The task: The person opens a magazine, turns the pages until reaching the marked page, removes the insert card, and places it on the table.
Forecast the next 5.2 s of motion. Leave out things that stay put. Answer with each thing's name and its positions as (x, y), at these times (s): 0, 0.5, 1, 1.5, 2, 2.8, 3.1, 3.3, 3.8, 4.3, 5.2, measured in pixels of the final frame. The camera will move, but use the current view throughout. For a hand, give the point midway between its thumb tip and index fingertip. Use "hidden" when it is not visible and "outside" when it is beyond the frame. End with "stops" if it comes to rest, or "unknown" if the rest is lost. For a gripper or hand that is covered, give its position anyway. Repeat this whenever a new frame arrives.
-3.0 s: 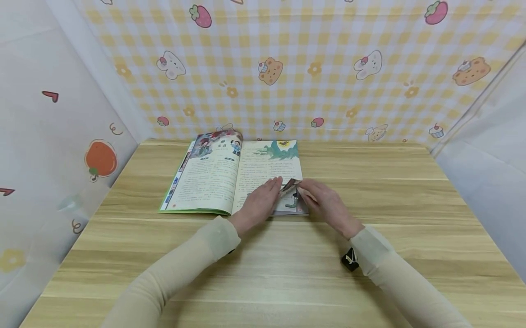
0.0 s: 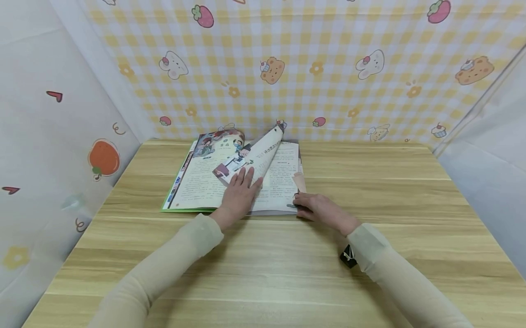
left hand: (255, 186) (244, 187) (238, 188) (233, 188) (228, 187) (221, 193) stops
right hand: (292, 211) (292, 210) (292, 211) (292, 211) (292, 210) (292, 210) (292, 210) (292, 210) (289, 207) (275, 187) (261, 174)

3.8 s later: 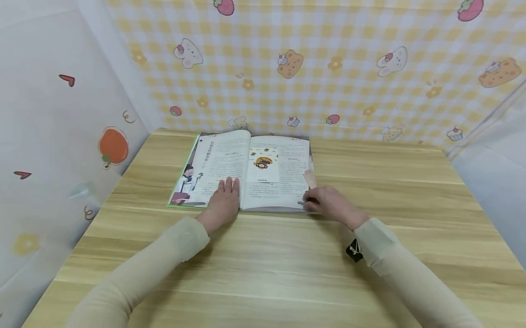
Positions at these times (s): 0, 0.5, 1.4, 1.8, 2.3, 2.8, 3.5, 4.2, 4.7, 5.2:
white card with cartoon burger: (263, 165) (263, 165) (263, 165) (261, 165) (260, 165) (261, 165) (262, 163) (282, 161) (322, 155) (366, 164)
right hand: (301, 205) (286, 184) (272, 170) (271, 170) (271, 170) (271, 170) (275, 166) (295, 162) (337, 158) (379, 167)

